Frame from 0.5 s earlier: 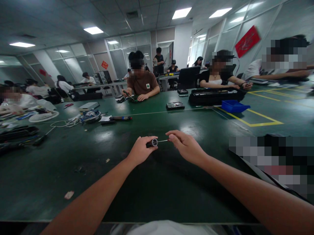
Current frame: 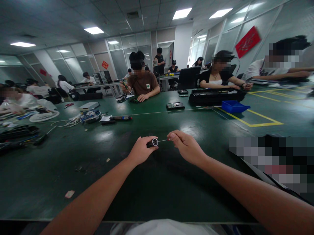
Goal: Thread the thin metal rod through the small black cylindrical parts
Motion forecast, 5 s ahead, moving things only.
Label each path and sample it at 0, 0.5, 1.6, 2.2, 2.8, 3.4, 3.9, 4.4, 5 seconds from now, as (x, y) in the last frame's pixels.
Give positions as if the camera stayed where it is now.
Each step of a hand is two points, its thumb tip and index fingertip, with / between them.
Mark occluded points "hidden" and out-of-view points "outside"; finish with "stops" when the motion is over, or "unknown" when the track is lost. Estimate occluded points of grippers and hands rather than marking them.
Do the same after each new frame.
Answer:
right hand: (172, 135)/(167, 137) (175, 128)/(173, 133) (172, 134)/(170, 137) (173, 134)/(171, 131) (175, 129)/(174, 133) (172, 135)/(170, 136) (172, 135)/(168, 133) (175, 129)/(174, 132) (173, 131)/(172, 133)

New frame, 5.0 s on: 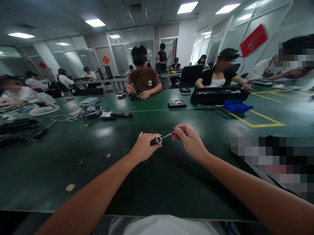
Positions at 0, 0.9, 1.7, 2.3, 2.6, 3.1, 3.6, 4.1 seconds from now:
black cylindrical part with silver rim: (156, 140) (156, 141) (156, 139) (156, 141) (155, 140) (151, 137) (156, 143) (162, 149)
small shiny metal cap: hidden hidden hidden (159, 140) (162, 141) (167, 149) hidden hidden
left hand: (161, 146)/(161, 137) (159, 146)/(161, 137) (157, 143)/(162, 136) (159, 145)/(161, 137) (159, 145)/(160, 138) (158, 139)/(156, 135) (167, 152)/(170, 149) (168, 150)/(171, 147)

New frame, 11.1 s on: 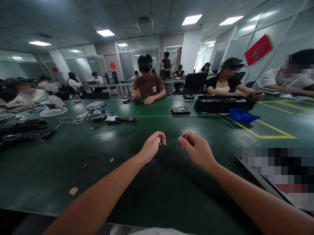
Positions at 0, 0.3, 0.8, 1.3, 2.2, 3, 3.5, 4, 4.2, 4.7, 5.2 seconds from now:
thin metal screwdriver with red handle: (177, 148) (176, 145) (176, 139) (174, 142) (172, 143) (172, 143) (173, 143) (173, 144) (173, 144) stops
left hand: (160, 141)/(164, 138) (163, 148)/(166, 139) (167, 149)/(169, 139) (164, 152)/(167, 143) (162, 152)/(165, 142) (162, 151)/(165, 142) (162, 152)/(165, 143) (162, 153)/(165, 144) (162, 153)/(166, 145) (162, 152)/(165, 143) (162, 150)/(164, 142)
right hand: (179, 138)/(179, 142) (182, 138)/(181, 141) (183, 136)/(181, 135) (178, 139)/(178, 141) (176, 140)/(173, 137) (177, 139)/(175, 138) (177, 138)/(174, 142) (178, 137)/(174, 142) (178, 140)/(175, 135) (177, 140)/(175, 140) (178, 139)/(175, 139)

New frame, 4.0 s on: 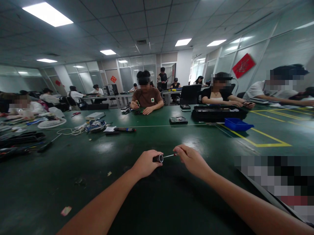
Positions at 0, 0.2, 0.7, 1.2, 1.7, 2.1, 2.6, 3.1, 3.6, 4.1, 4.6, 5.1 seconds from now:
right hand: (176, 148)/(174, 152) (177, 150)/(174, 146) (176, 150)/(174, 150) (177, 149)/(174, 149) (180, 143)/(179, 147) (178, 145)/(177, 148) (178, 147)/(177, 148) (177, 147)/(176, 148) (177, 150)/(174, 153) (177, 150)/(173, 152) (181, 143)/(180, 147) (178, 145)/(178, 148)

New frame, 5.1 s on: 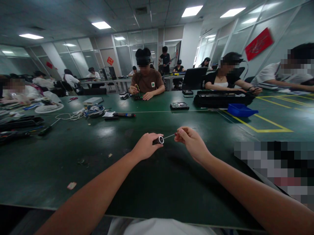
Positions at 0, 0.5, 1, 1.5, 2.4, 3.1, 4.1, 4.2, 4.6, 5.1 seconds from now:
small round metal disc: hidden hidden hidden hidden hidden hidden (160, 139) (160, 139) (159, 140) (162, 145)
left hand: (162, 145)/(165, 137) (161, 144)/(163, 136) (159, 143)/(161, 134) (158, 141)/(160, 133) (158, 141)/(159, 133) (160, 143)/(161, 134) (160, 144)/(162, 136) (159, 144)/(161, 136) (159, 145)/(161, 138) (158, 143)/(159, 136)
right hand: (178, 129)/(177, 132) (176, 134)/(175, 134) (175, 134)/(174, 134) (174, 134)/(173, 134) (175, 131)/(173, 131) (175, 125)/(173, 132) (182, 125)/(180, 131) (184, 124)/(182, 130) (179, 128)/(177, 132) (180, 128)/(178, 132)

